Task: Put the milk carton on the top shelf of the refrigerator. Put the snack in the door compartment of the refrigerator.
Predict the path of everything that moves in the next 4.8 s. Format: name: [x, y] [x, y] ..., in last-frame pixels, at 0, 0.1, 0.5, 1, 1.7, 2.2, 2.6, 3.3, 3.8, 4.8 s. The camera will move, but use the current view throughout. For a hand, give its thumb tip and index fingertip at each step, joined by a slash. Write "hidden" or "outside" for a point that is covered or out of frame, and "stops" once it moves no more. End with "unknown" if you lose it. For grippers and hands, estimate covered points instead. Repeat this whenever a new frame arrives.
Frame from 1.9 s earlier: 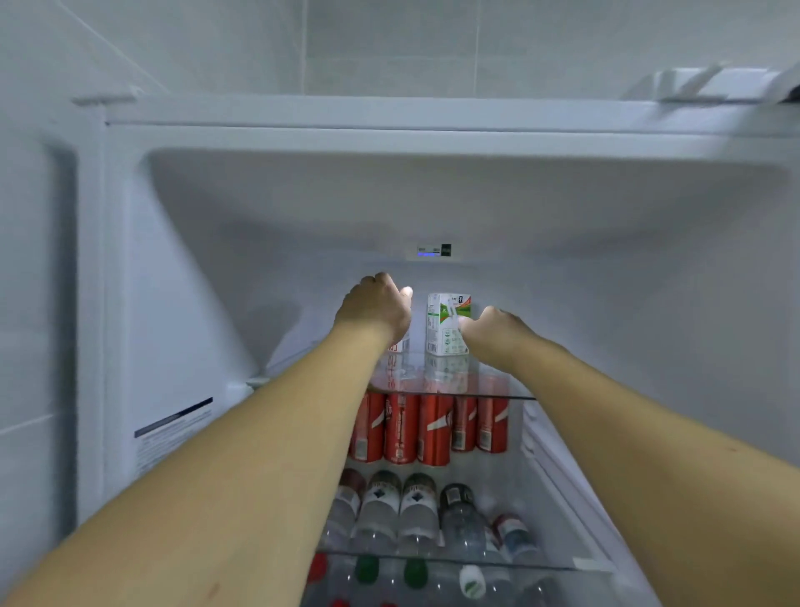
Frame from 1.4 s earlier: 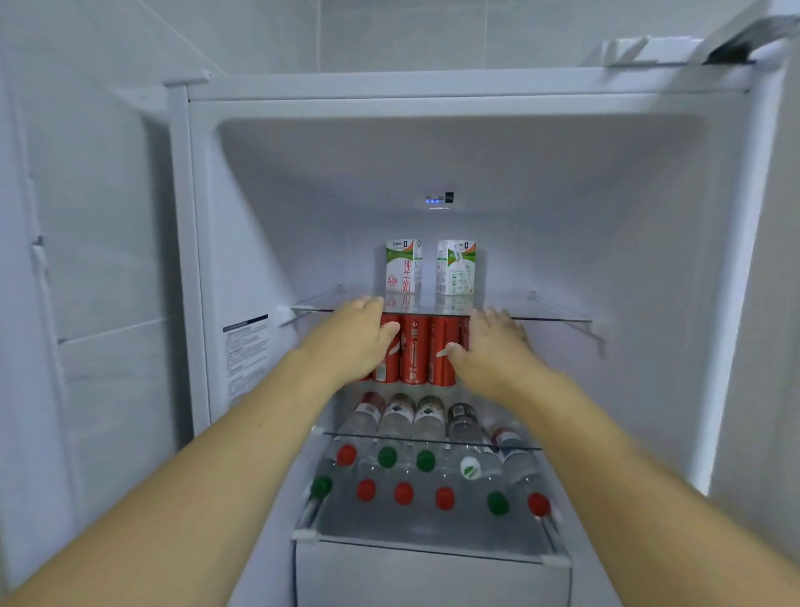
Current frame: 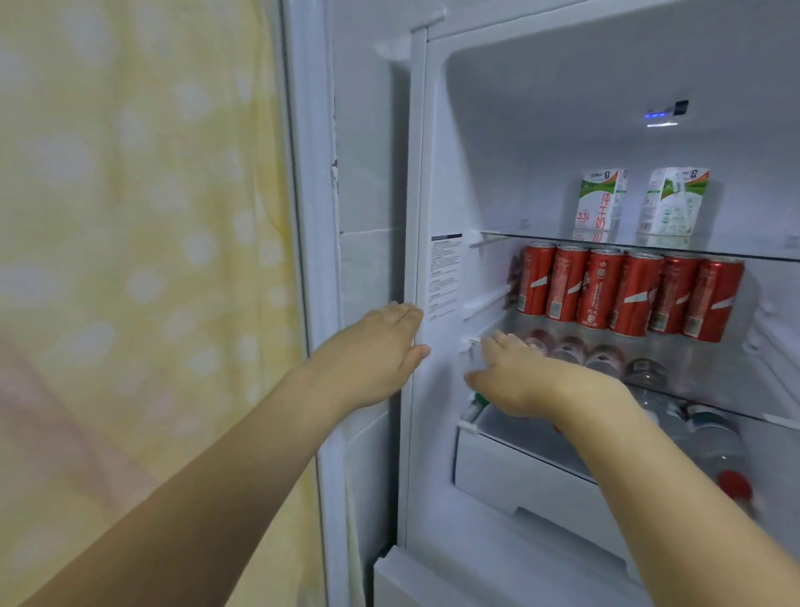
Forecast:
left hand: [423, 345]/[416, 303] [391, 344]/[385, 299] [200, 400]/[194, 329] unknown
right hand: [469, 368]/[481, 339] [436, 370]/[450, 331] [257, 429]/[283, 363] outside unknown

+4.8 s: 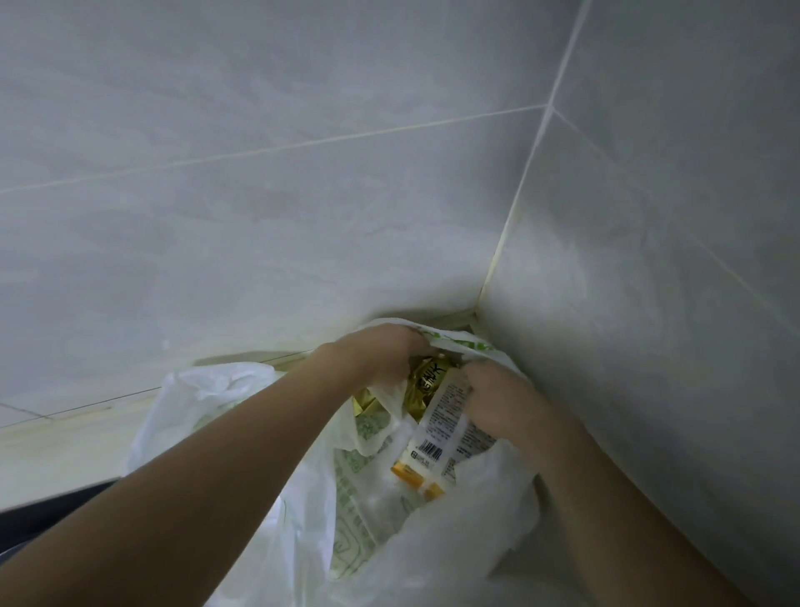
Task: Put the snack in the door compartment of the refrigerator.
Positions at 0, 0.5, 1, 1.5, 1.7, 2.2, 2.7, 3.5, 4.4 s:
white and yellow snack pouch: [444, 438] [440, 435] [453, 456] [477, 436] [476, 419] outside hidden hidden hidden
gold foil snack packet: [425, 383] [431, 386] [431, 407] [426, 416] [395, 431] outside hidden hidden hidden
left hand: [408, 367]/[436, 348] [419, 378]/[449, 358] [425, 414]/[434, 375] [437, 421]/[440, 373] [411, 433]/[403, 394] outside/[39, 570] unknown
right hand: [468, 384]/[459, 381] [465, 385]/[466, 381] [490, 397]/[485, 397] [502, 390]/[497, 386] [493, 400]/[486, 387] [324, 487]/[351, 540] unknown

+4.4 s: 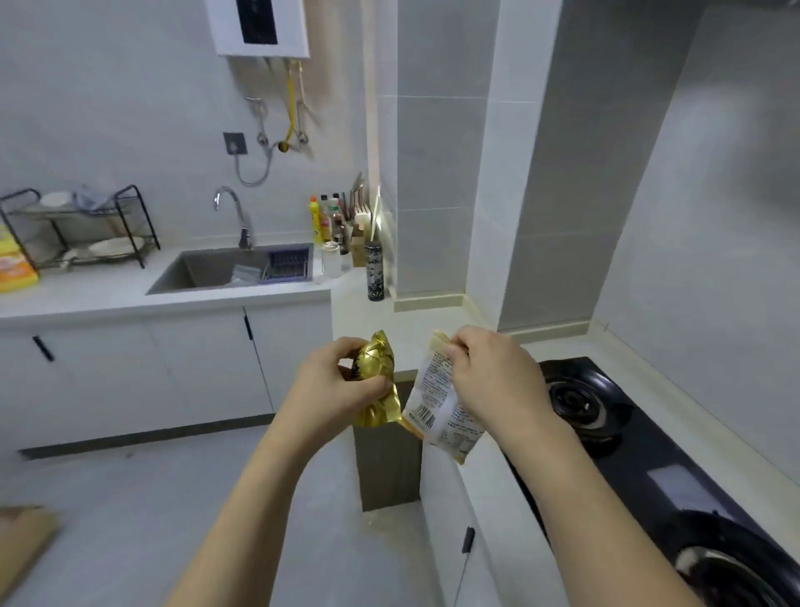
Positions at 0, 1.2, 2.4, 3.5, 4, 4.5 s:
white and yellow snack pouch: [441, 403] outside hidden hidden hidden hidden
right hand: [452, 335]/[452, 352] outside unknown

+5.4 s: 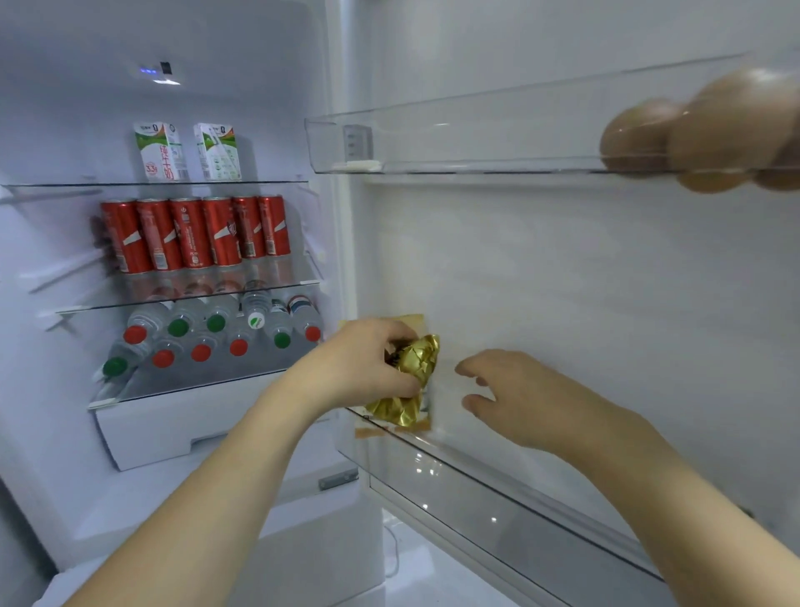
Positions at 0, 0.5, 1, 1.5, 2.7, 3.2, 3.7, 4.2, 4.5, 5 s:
gold foil snack packet: [408, 379] [424, 429] [422, 447] [410, 456] [374, 444] [374, 444] hidden hidden hidden hidden
left hand: [421, 381]/[425, 340] [422, 441]/[448, 406] [418, 454]/[424, 439] [423, 428]/[439, 411] [52, 408]/[55, 388] outside outside unknown
right hand: [457, 388]/[449, 353] [480, 467]/[485, 452] [475, 473]/[500, 465] [461, 453]/[463, 435] [135, 409]/[164, 365] outside/[9, 415] outside unknown

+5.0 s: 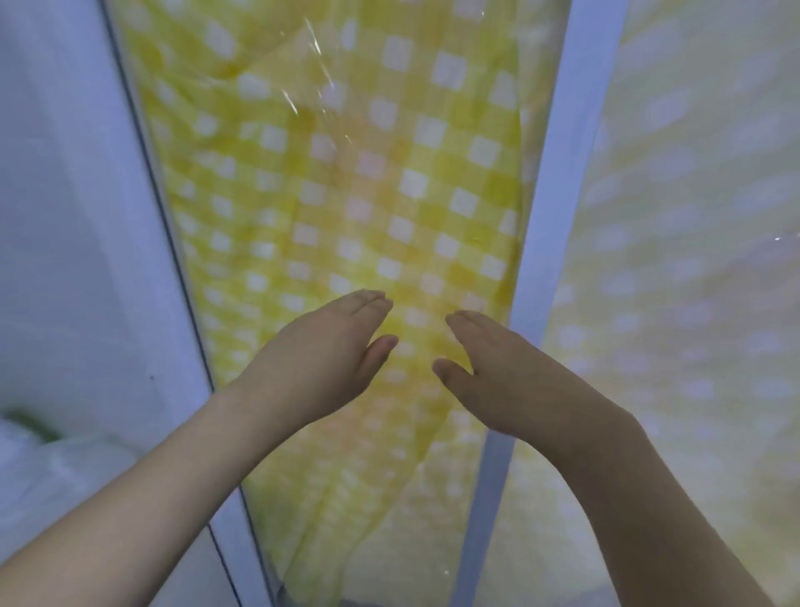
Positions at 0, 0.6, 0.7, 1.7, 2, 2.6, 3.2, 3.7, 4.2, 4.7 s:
left hand: [395, 333]/[391, 291] [53, 368]/[53, 335] outside outside outside outside outside outside outside outside
right hand: [432, 349]/[441, 302] [130, 376]/[150, 346] [83, 382]/[111, 356] outside outside outside outside outside outside outside

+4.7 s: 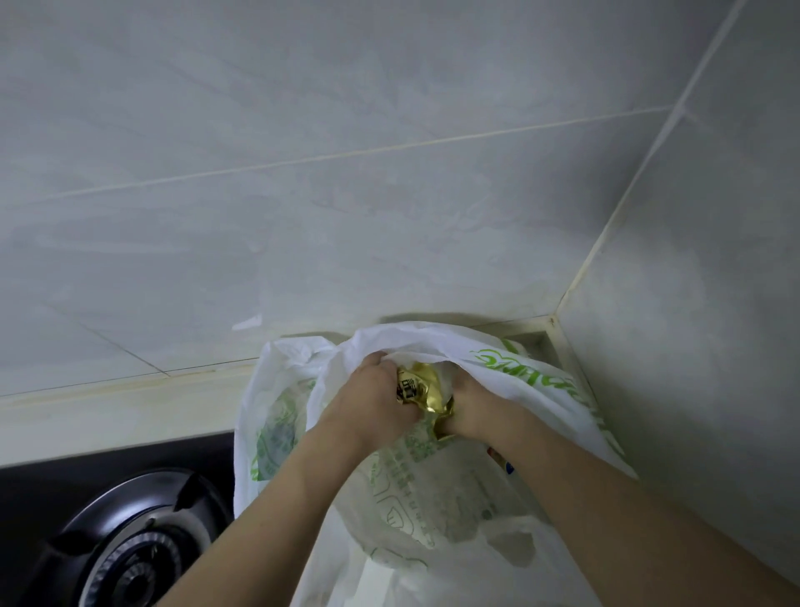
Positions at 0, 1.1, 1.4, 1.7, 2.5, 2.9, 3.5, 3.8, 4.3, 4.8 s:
gold foil snack packet: [414, 387] outside outside hidden hidden hidden hidden hidden hidden hidden
gold foil snack packet: [442, 417] [373, 522] outside outside hidden hidden hidden hidden hidden hidden
left hand: [420, 404]/[411, 381] outside outside unknown
right hand: [439, 422]/[439, 382] [361, 502]/[358, 493] outside outside unknown

